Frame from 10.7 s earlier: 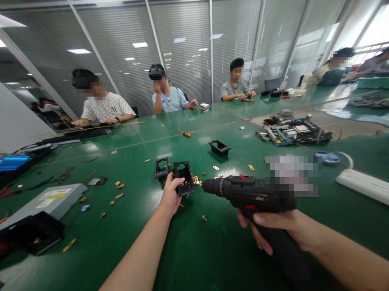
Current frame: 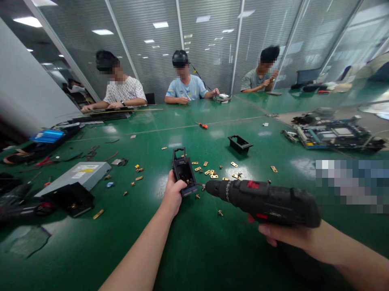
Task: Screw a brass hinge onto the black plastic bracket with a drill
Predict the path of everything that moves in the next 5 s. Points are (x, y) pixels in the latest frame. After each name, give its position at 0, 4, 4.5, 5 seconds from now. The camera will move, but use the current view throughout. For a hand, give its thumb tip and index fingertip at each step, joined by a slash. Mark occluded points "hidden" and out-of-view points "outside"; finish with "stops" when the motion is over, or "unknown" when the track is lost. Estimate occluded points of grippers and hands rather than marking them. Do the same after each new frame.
right hand: (254, 228)/(247, 221) (266, 220)/(256, 214) (269, 221)/(257, 206) (266, 228)/(252, 217)

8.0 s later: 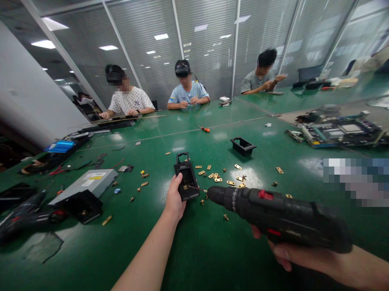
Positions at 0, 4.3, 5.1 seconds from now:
left hand: (182, 171)/(187, 173) (187, 174)/(186, 176) (189, 186)/(188, 177)
right hand: (272, 250)/(249, 223) (259, 243)/(248, 237) (262, 247)/(245, 230)

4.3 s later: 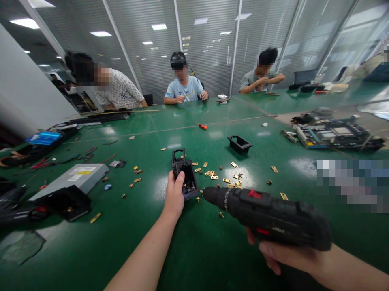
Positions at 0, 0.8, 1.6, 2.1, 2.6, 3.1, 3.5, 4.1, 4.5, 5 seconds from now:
left hand: (183, 170)/(181, 173) (185, 183)/(183, 173) (182, 181)/(179, 171) (180, 175)/(180, 171) (181, 171)/(181, 169) stops
right hand: (256, 242)/(244, 235) (259, 247)/(240, 228) unknown

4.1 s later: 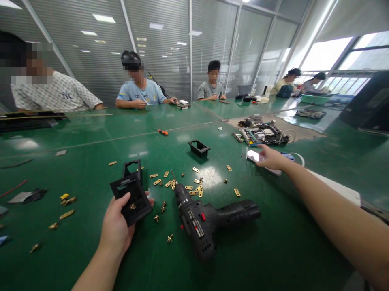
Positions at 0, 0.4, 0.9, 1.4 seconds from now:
right hand: (256, 161)/(257, 148) (255, 157)/(258, 145) (277, 150)/(282, 150) (283, 164)/(290, 164)

